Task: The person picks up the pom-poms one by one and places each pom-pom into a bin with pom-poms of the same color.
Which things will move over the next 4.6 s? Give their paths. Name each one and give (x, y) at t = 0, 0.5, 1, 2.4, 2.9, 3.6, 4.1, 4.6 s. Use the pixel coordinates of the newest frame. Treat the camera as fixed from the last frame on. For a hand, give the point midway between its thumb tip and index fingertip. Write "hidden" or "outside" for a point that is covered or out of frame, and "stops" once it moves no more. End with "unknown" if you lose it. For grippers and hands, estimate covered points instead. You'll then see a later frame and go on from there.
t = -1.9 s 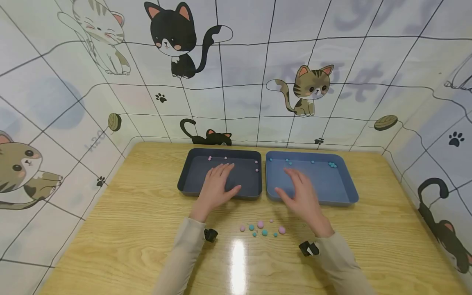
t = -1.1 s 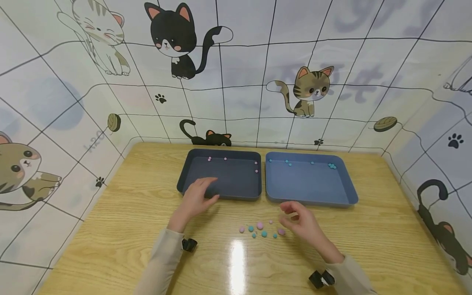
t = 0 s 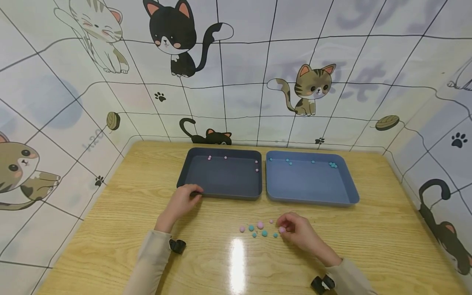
large pink pom-pom: (282, 229) (279, 219) (270, 208) (248, 182) (242, 173) (234, 165) (229, 161) (206, 188)
right hand: (281, 229) (279, 219) (271, 207) (250, 181) (243, 171) (236, 163) (231, 160) (232, 159)

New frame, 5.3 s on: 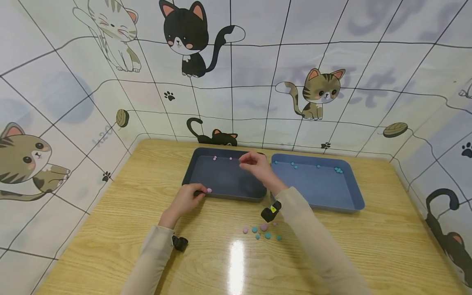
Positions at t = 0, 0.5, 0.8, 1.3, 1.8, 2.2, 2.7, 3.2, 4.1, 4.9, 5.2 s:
large pink pom-pom: (263, 227) (263, 227) (263, 227) (263, 227) (263, 227) (263, 227) (263, 227) (263, 225) (263, 214) (261, 193) (257, 185)
right hand: (243, 163) (251, 174) (252, 183) (255, 195) (259, 206) (262, 215) (263, 222) (263, 224) (263, 211) (262, 189) (259, 181)

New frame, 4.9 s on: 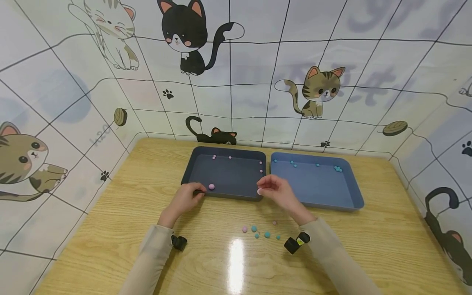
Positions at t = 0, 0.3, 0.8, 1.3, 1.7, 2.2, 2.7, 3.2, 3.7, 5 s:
large pink pom-pom: (260, 192) (256, 184) (251, 171) (247, 165) (240, 162) (237, 163) (229, 190) stops
right hand: (261, 188) (258, 180) (253, 168) (248, 161) (242, 158) (240, 156) (241, 157) (245, 165) (248, 180) (244, 224)

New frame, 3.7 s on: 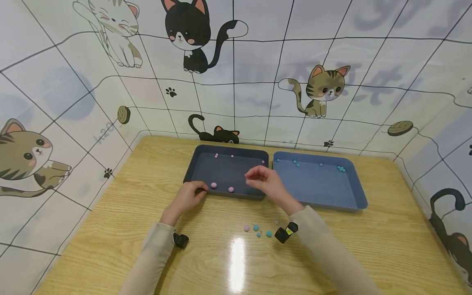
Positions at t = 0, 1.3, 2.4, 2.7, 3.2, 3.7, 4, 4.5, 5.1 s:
medium pink pom-pom: (246, 229) hidden (245, 227) (245, 227) (246, 217) (245, 203) (245, 197) (244, 188) (244, 181)
right hand: (250, 180) (246, 224) (245, 226) (245, 225) (246, 216) (246, 203) (246, 197) (246, 186) (246, 179)

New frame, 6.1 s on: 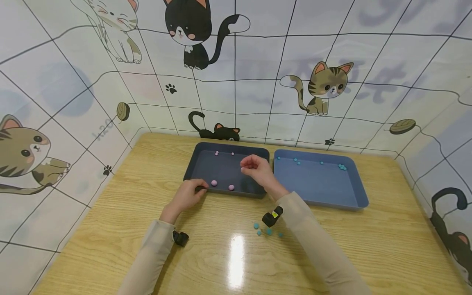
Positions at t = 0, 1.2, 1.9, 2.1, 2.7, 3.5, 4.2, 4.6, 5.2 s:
medium pink pom-pom: (243, 170) (229, 177) stops
right hand: (244, 167) (242, 163) (263, 170) (267, 173) (281, 195) (282, 212) (278, 216) stops

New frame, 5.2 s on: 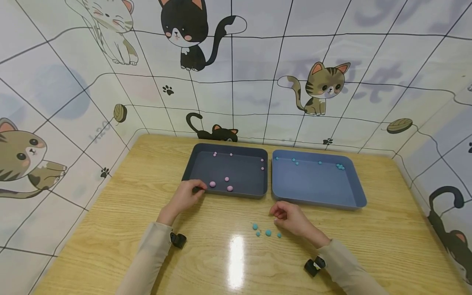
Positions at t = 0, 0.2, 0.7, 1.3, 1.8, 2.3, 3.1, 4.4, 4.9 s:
small pink pom-pom: (277, 219) (276, 218) (273, 214) (267, 199) (258, 183) (251, 171) (244, 165) (233, 183) (233, 183)
left hand: (208, 191) (208, 191) (208, 191) (208, 191) (207, 191) (208, 191) (207, 191) (217, 189) (231, 194)
right hand: (276, 218) (276, 218) (272, 216) (267, 199) (258, 182) (251, 171) (245, 163) (271, 170) (289, 180)

